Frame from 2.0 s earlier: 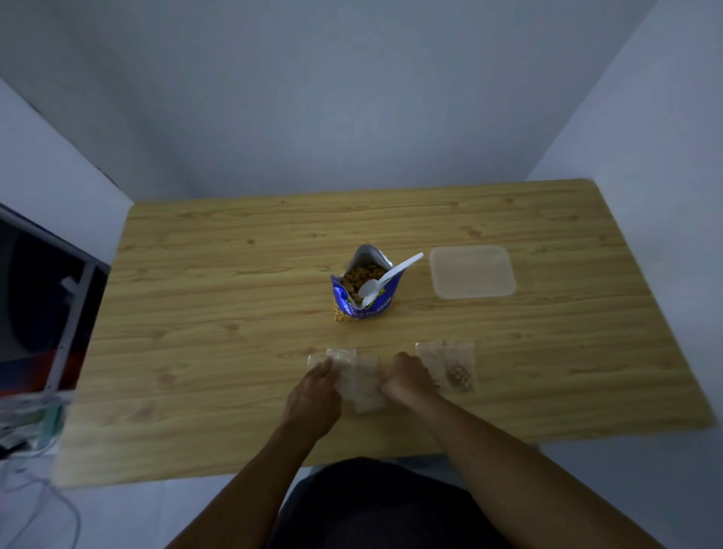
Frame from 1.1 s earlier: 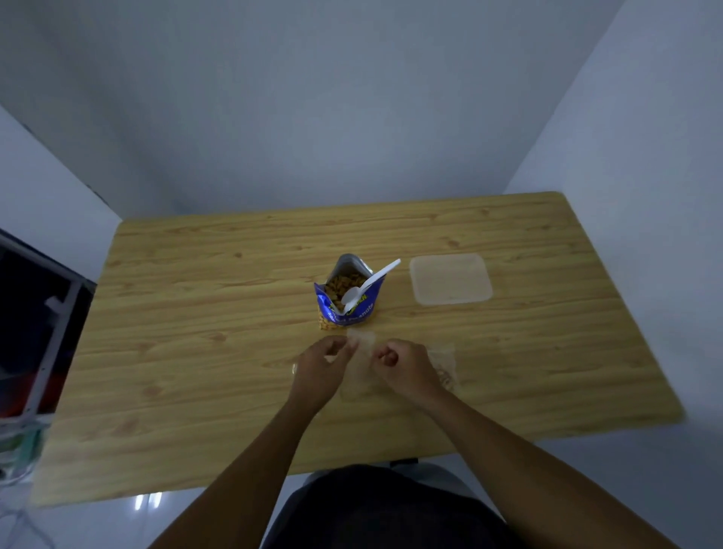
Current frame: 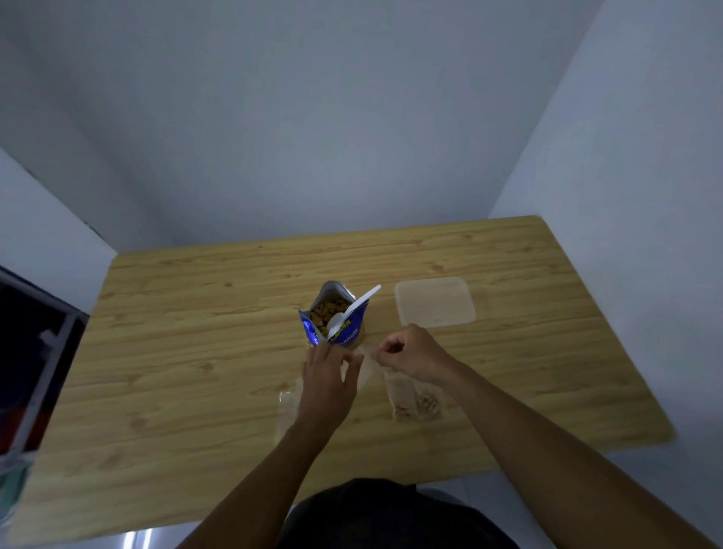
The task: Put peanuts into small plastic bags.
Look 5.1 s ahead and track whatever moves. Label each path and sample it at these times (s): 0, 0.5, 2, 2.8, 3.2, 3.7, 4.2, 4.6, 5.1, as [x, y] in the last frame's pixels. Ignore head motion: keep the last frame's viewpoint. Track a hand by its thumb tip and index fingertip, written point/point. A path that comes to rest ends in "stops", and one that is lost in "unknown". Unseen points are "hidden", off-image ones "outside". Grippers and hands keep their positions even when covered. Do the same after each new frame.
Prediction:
small clear plastic bag: [363, 367] [368, 358] [345, 346] [304, 331] [301, 335] [301, 340] [302, 338] stops
left hand: [359, 358]/[353, 364] [365, 352]/[376, 369] [358, 353]/[345, 332] [317, 343]/[311, 315] [310, 349]/[305, 319] [309, 353]/[307, 321] [310, 351]/[308, 318] [310, 351]/[307, 318] [307, 346]/[297, 306]
right hand: [373, 356]/[376, 360] [376, 359]/[378, 362] [350, 335]/[358, 331] [344, 295]/[355, 303] [347, 295]/[348, 289] [348, 295]/[346, 294] [348, 294]/[347, 293] [350, 297]/[349, 297] [371, 298]/[371, 299]

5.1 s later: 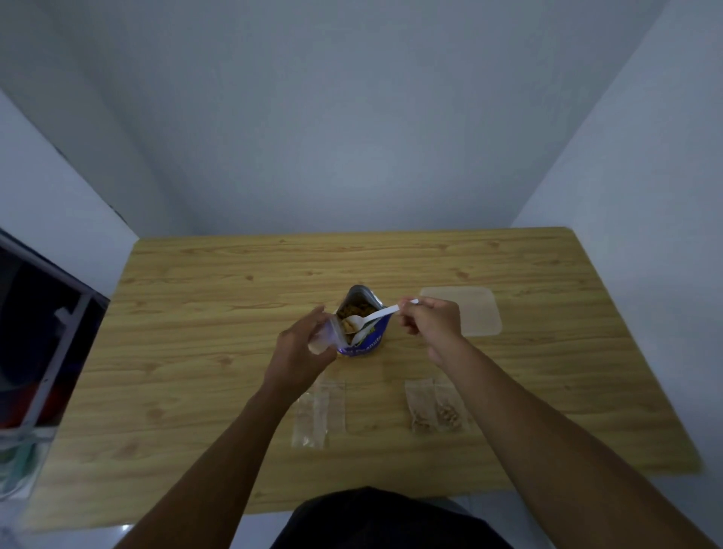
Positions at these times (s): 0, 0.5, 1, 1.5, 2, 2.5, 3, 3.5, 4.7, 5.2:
white plastic spoon: [381, 314] [391, 295] [371, 291] [393, 273] [364, 305] [371, 304] [370, 311] [392, 303] [392, 289] [364, 287]
small clear plastic bag: [327, 336] [332, 321] [344, 310] [339, 310] [327, 324] [331, 328] [327, 328] [326, 321] [340, 308] [347, 306]
left hand: [334, 351]/[325, 308] [342, 335]/[335, 308] [355, 318]/[354, 307] [341, 324]/[338, 307] [332, 333]/[324, 307] [333, 336]/[327, 300] [333, 334]/[327, 303] [332, 328]/[327, 298] [349, 313]/[351, 294] [357, 310]/[348, 318]
right hand: [401, 305]/[400, 306] [416, 288]/[416, 288] [383, 282]/[380, 277] [415, 254]/[413, 251] [371, 307]/[364, 301] [383, 295]/[379, 294] [387, 301]/[384, 304] [418, 297]/[418, 298] [416, 278]/[415, 277] [373, 273]/[369, 269]

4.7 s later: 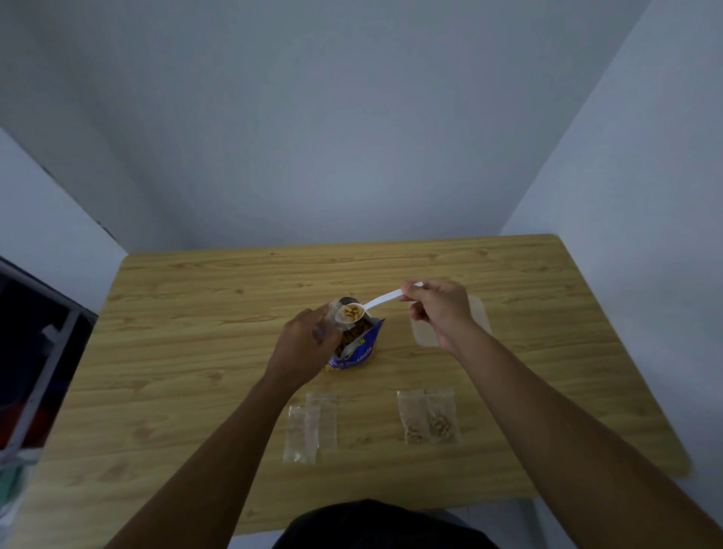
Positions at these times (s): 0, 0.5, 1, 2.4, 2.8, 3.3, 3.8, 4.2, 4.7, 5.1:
white plastic spoon: [381, 300] [352, 299] [380, 275] [369, 325] stops
small clear plastic bag: [329, 320] [336, 318] [322, 320] [389, 418] [384, 422] [390, 422] stops
small clear plastic bag: [323, 421] [323, 421] [323, 421] [323, 421] [321, 420] [320, 419] [321, 415] [354, 397] [358, 382] [366, 378]
left hand: [337, 325]/[339, 306] [345, 322]/[336, 331] [332, 323]/[323, 328] [373, 421]/[380, 420] [338, 404]/[340, 393] [292, 451]/[301, 422] [321, 421]/[319, 407] [346, 387]/[348, 389] [360, 378]/[354, 371] [379, 384]/[378, 394]
right hand: [403, 289]/[402, 287] [360, 285]/[356, 282] [403, 256]/[400, 256] [401, 398]/[406, 402] [385, 403]/[381, 405] [337, 413]/[330, 392] [345, 402]/[348, 404] [359, 378]/[360, 386] [374, 385]/[373, 383] [380, 383]/[379, 388]

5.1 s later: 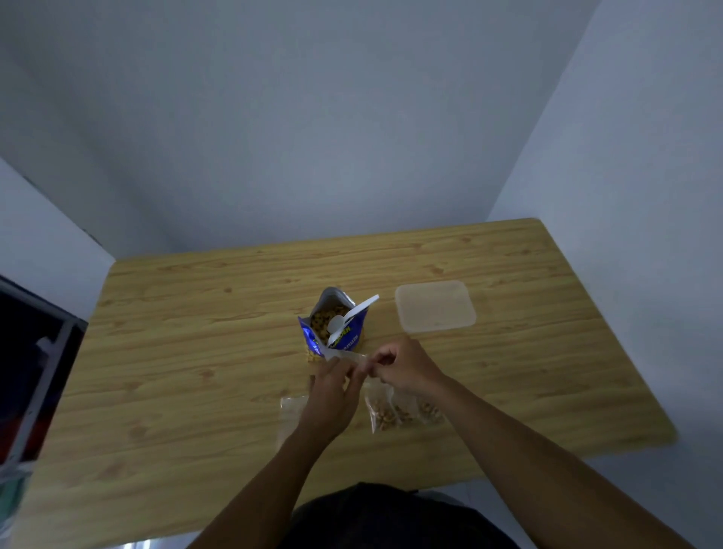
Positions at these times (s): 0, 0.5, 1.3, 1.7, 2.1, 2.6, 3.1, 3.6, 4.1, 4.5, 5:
white plastic spoon: [352, 312] [352, 312] [352, 312] [343, 313] [339, 316] [338, 319] [338, 317] [345, 316] [358, 314] [365, 290] [339, 290]
small clear plastic bag: [348, 360] [373, 379] [353, 359] [305, 345] [293, 348] [292, 349] [293, 349] [291, 351] [292, 343] [305, 323] [310, 311]
left hand: [364, 368]/[364, 378] [362, 379]/[353, 393] [361, 372]/[355, 345] [321, 354]/[311, 328] [311, 357]/[305, 329] [310, 359]/[303, 328] [310, 360]/[304, 327] [311, 361]/[303, 327] [311, 352]/[305, 325] [321, 332]/[309, 311] [322, 322]/[316, 303]
right hand: [365, 367]/[363, 371] [380, 367]/[385, 370] [366, 342]/[373, 350] [346, 299]/[349, 306] [341, 299]/[341, 304] [343, 306]/[341, 313] [343, 305]/[342, 315] [356, 303]/[353, 315] [377, 305]/[374, 312] [387, 276]/[385, 281] [351, 273]/[348, 274]

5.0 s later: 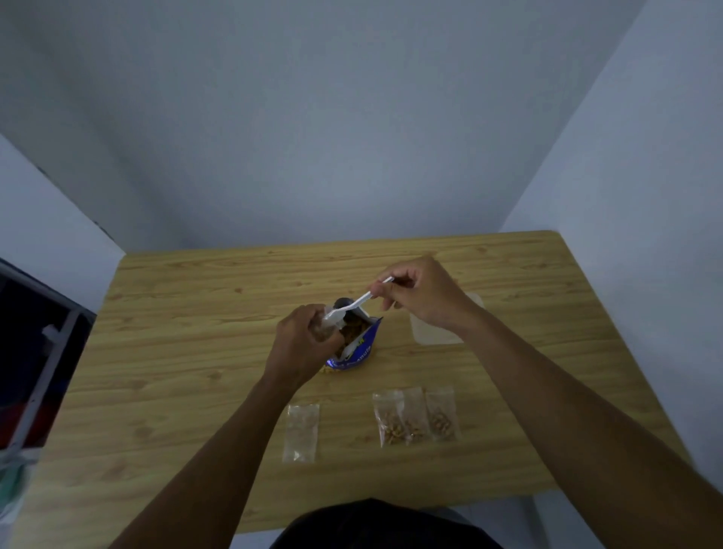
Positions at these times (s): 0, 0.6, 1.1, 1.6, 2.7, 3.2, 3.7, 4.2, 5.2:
white plastic spoon: [357, 302] [348, 311] [363, 323] [361, 329] [383, 308] [355, 303] [370, 305] [365, 328] [365, 328]
small clear plastic bag: [327, 323] [303, 338] [306, 343] [306, 346] [316, 332] [332, 321] [311, 330] [358, 375] [429, 409]
left hand: [338, 334]/[332, 313] [318, 347]/[306, 321] [319, 353]/[314, 334] [317, 355]/[314, 345] [331, 344]/[321, 320] [345, 324]/[344, 312] [325, 337]/[316, 320] [380, 381]/[357, 377] [362, 413]/[363, 405]
right hand: [372, 287]/[368, 287] [346, 313]/[351, 319] [363, 306]/[378, 325] [363, 313]/[369, 332] [408, 299]/[405, 303] [363, 288]/[364, 294] [383, 285]/[382, 301] [391, 354]/[396, 355] [442, 399]/[441, 403]

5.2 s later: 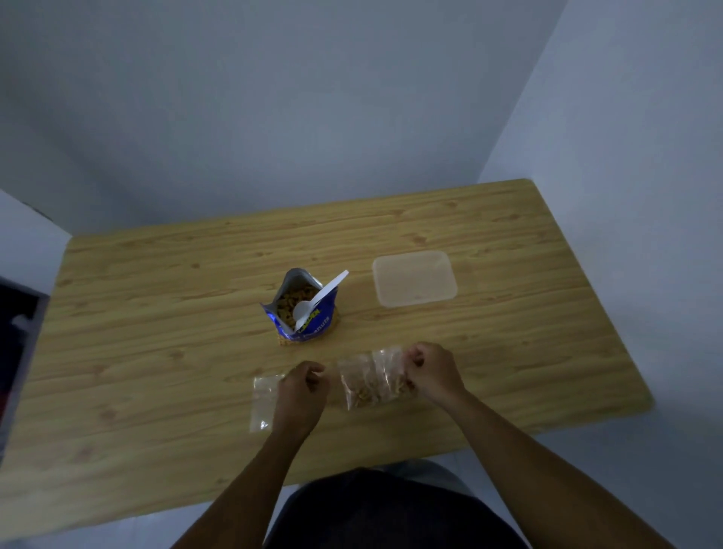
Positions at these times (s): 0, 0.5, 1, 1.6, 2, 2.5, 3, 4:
small clear plastic bag: [264, 404] [266, 400] [311, 392] [309, 390] [322, 375] [323, 374] [328, 368] [272, 337]
left hand: [325, 380]/[325, 372] [278, 396]/[261, 397] [299, 388]/[305, 389] [314, 372]/[299, 356] [325, 366]/[336, 381] [325, 361]/[330, 380] [336, 368]/[322, 379] [294, 344]/[278, 323]
right hand: [406, 360]/[405, 364] [356, 374]/[350, 369] [324, 378]/[320, 369] [328, 366]/[332, 371] [333, 365]/[330, 372] [334, 364]/[335, 365] [346, 354]/[345, 356] [330, 282]/[349, 284]

